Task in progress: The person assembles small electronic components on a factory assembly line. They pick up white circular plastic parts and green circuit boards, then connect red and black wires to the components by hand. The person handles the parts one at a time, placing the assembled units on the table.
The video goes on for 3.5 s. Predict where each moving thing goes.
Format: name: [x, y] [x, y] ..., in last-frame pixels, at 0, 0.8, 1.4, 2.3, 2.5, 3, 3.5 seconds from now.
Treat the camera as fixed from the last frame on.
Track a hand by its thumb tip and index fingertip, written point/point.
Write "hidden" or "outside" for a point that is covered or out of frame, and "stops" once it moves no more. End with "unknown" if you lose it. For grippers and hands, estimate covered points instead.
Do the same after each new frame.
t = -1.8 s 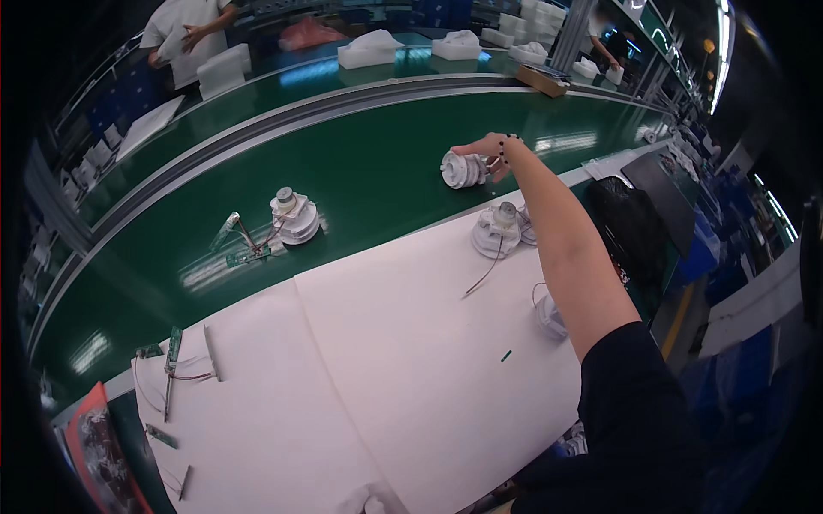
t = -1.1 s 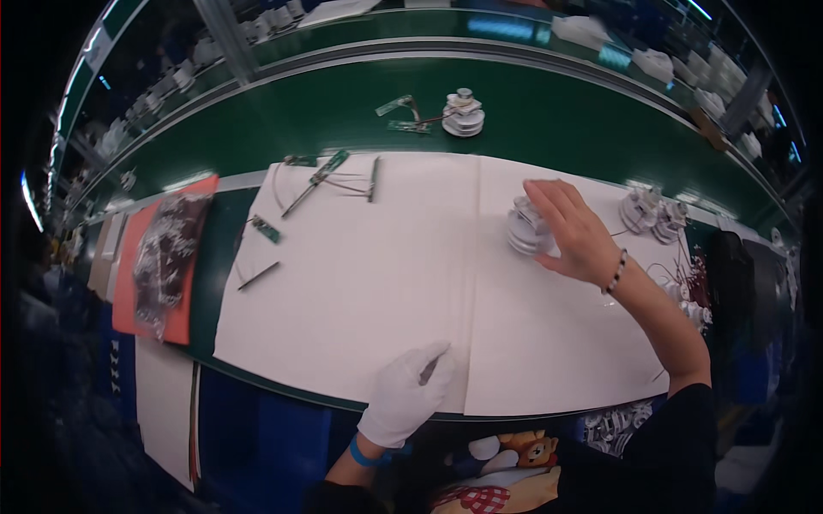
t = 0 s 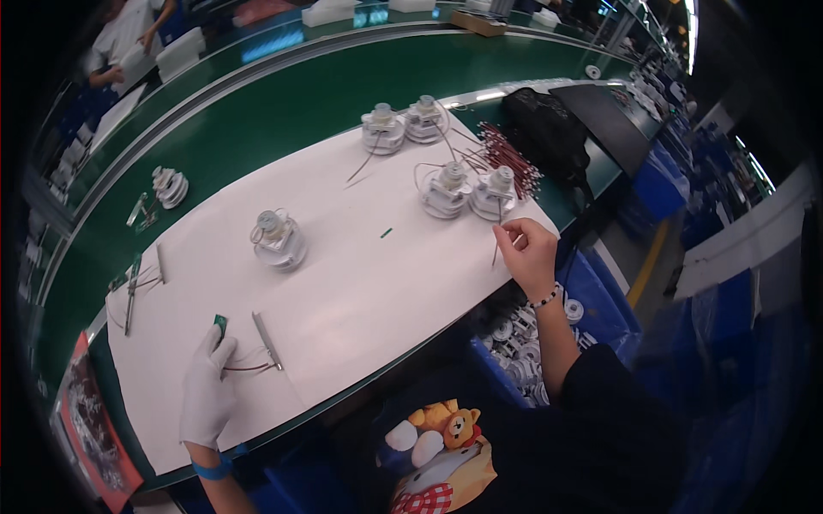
white round motor assembly: [278, 240] [278, 240] [301, 238] [266, 246] [306, 235] [286, 243] [295, 242]
red and black wire with white connectors: hidden [542, 149] [374, 293] hidden hidden hidden hidden
left hand: [227, 366]/[228, 342] [205, 317]/[196, 294] [300, 212]/[275, 241] [269, 240]/[251, 214] [303, 258]/[291, 209] [289, 229]/[260, 232] [306, 207]/[275, 246]
right hand: [498, 229]/[503, 229] [549, 155]/[551, 155] [394, 290]/[399, 289] [319, 283]/[323, 277] [332, 282]/[340, 278] [326, 282]/[334, 281] [335, 273]/[339, 271]

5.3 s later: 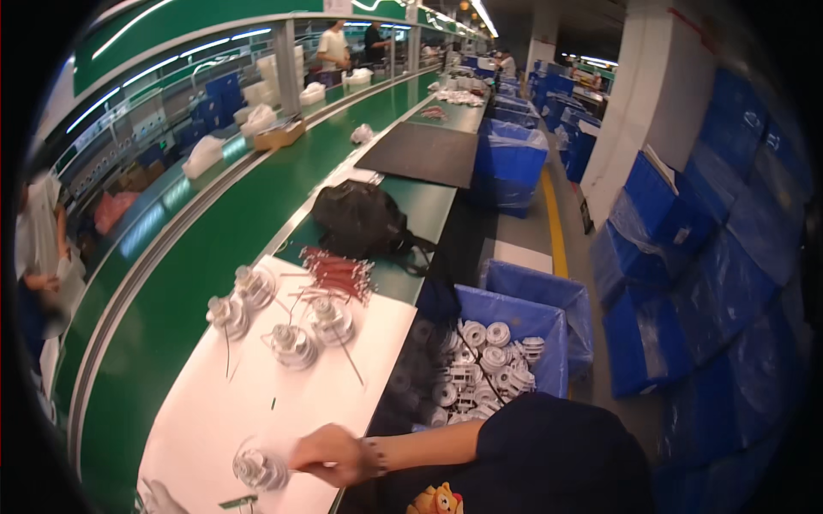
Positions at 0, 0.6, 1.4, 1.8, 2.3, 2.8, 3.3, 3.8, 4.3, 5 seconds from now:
white round motor assembly: [261, 469] [261, 469] [261, 469] [261, 469] [261, 469] [268, 477] [261, 452] [261, 442] stops
red and black wire with white connectors: hidden [375, 502] [603, 312] [367, 413] [291, 453] [302, 439] [305, 465] [279, 438] [282, 437] [287, 438]
right hand: [299, 470]/[291, 465] [387, 502]/[333, 488] [541, 282]/[716, 281] [372, 463]/[314, 420] [297, 461]/[292, 468] [308, 445]/[300, 443] [311, 464]/[304, 464] [284, 437]/[286, 438] [284, 439]/[278, 436] [281, 440]/[279, 438]

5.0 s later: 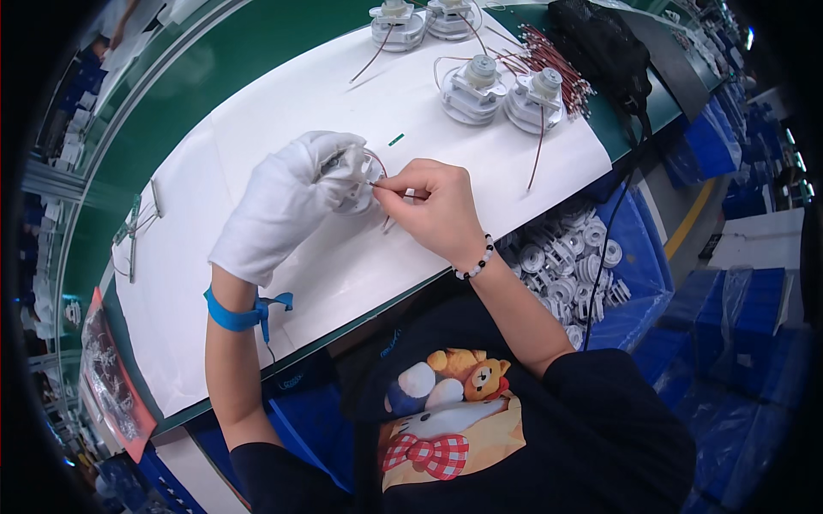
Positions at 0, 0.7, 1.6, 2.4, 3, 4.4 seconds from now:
wired pair of green circuit boards: hidden hidden [286, 282] [206, 311] [340, 256] [353, 261]
red and black wire with white connectors: [391, 191] [368, 192] [423, 217] [413, 224] [398, 222] [402, 227]
left hand: [359, 158]/[362, 152] [330, 170]/[333, 148] [252, 338]/[244, 324] [239, 305]/[240, 315] [354, 281]/[351, 297] [360, 290]/[372, 292]
right hand: [382, 191]/[379, 186] [367, 192]/[359, 187] [441, 244]/[413, 228] [412, 257]/[399, 268] [383, 272]/[392, 270] [393, 271]/[377, 250]

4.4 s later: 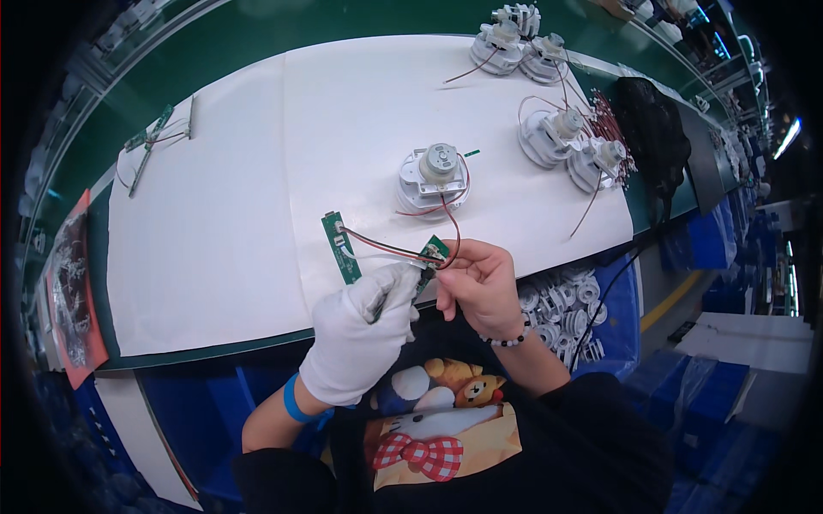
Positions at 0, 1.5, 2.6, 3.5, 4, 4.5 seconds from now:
wired pair of green circuit boards: [385, 251] [374, 244] [403, 260] [411, 262] stops
red and black wire with white connectors: [457, 234] [449, 228] [458, 205] [461, 208] stops
left hand: [406, 281]/[413, 286] [393, 263]/[399, 263] [425, 272]/[427, 260] [433, 272]/[431, 259] stops
right hand: [436, 272]/[424, 248] [480, 275]/[470, 270] [450, 236]/[453, 228] [471, 232]/[475, 228] stops

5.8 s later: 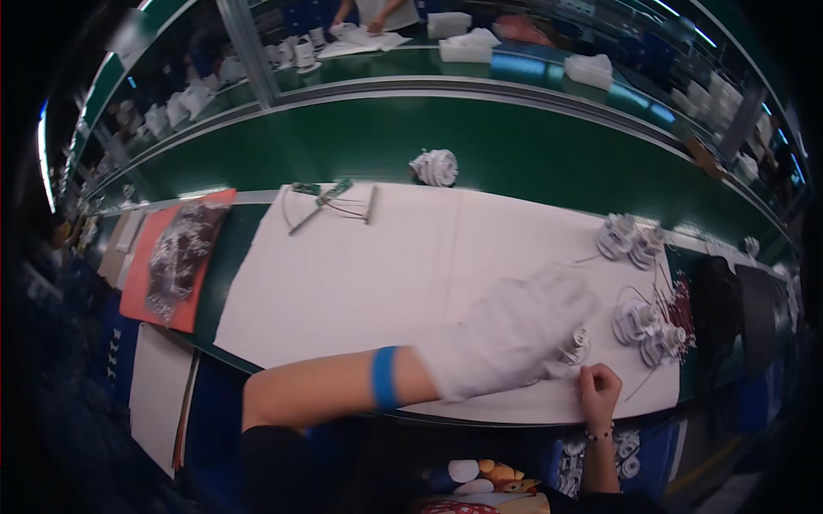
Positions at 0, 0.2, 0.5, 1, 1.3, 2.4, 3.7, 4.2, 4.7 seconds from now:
white round motor assembly: [574, 344] [570, 352] [517, 142] [461, 191] stops
wired pair of green circuit boards: [484, 382] [481, 381] [567, 203] [413, 166] stops
white round motor assembly: [435, 167] [435, 167] [435, 167] [405, 168] [484, 239] [520, 332] [507, 345] [501, 342] [520, 366]
red and black wire with white connectors: hidden hidden hidden hidden hidden hidden [543, 317] [525, 376] [495, 441]
left hand: [547, 358]/[555, 324] [559, 367]/[579, 344] [514, 144]/[493, 130] [407, 169]/[392, 165] [507, 255]/[497, 213] [573, 364]/[559, 320] [501, 318]/[472, 316] [487, 361]/[498, 320] [528, 390]/[539, 338]
right hand: [585, 368]/[585, 382] [580, 368]/[582, 384] [576, 380]/[577, 392] [567, 381]/[571, 391] [668, 355]/[672, 348] [690, 336]/[690, 324] [546, 324]/[541, 321] [526, 387]/[528, 383] [512, 439]/[512, 430]

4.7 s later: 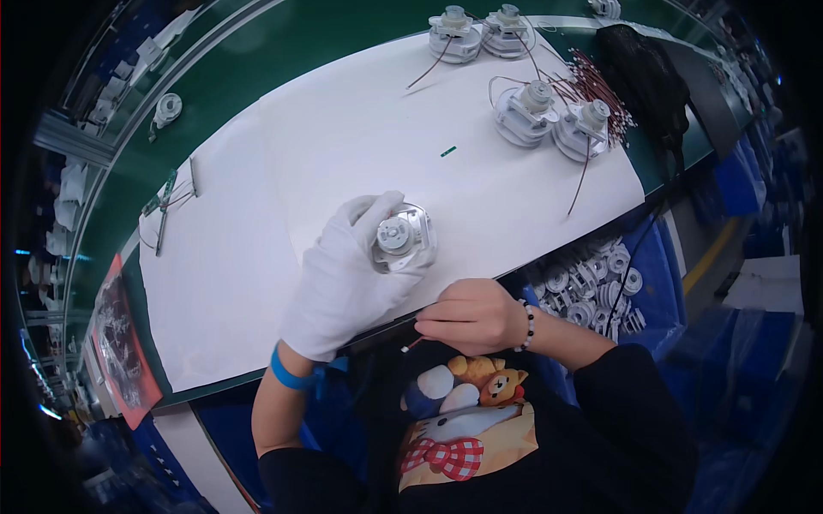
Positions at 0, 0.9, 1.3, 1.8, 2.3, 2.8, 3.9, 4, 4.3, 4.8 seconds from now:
white round motor assembly: [400, 236] [375, 247] [379, 247] [385, 246] [396, 247] [401, 238] stops
red and black wire with white connectors: [414, 342] [412, 267] [415, 263] [415, 261] [430, 252] [455, 256] [460, 283] [461, 284] [454, 287] [429, 288]
wired pair of green circuit boards: [154, 225] [154, 225] [154, 225] [154, 225] [154, 225] [154, 229] [229, 278] [227, 282] [229, 282] [311, 337]
left hand: [413, 264]/[390, 195] [394, 274]/[387, 204] [397, 270]/[389, 203] [407, 269]/[393, 209] [362, 272]/[321, 187] [170, 245]/[170, 252] [207, 322]/[211, 302] [205, 325]/[210, 304] [228, 317]/[229, 302] [350, 349]/[350, 346]
right hand: [438, 329]/[427, 320] [412, 275]/[409, 278] [416, 271]/[414, 272] [414, 265]/[415, 273] [425, 262]/[419, 247] [479, 282]/[461, 280] [482, 331]/[472, 324] [481, 333]/[472, 327] [463, 337]/[458, 327] [406, 326]/[406, 326]

